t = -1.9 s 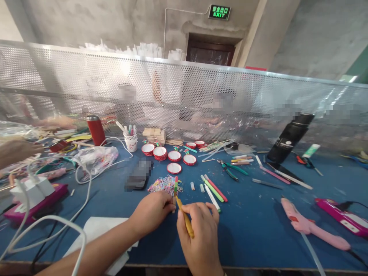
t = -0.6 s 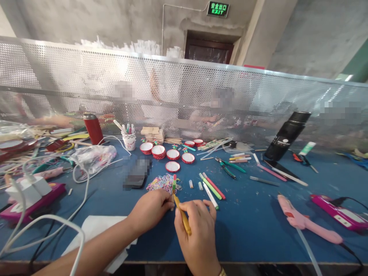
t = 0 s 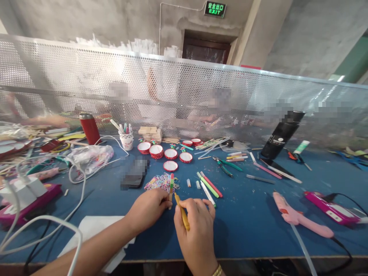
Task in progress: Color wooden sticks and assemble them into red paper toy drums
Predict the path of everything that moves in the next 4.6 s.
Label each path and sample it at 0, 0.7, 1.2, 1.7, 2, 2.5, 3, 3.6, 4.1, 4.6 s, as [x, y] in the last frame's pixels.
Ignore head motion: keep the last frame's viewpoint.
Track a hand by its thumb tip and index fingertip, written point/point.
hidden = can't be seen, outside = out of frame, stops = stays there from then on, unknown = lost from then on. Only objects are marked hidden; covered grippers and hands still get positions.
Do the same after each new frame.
right hand: [181, 207]/[179, 210] [179, 207]/[177, 209] [181, 206]/[177, 205] [180, 208]/[176, 202] [181, 208]/[180, 206] [179, 209]/[177, 209] [181, 207]/[178, 209] [182, 207]/[180, 208] [183, 209]/[182, 211] [182, 210]/[181, 212]

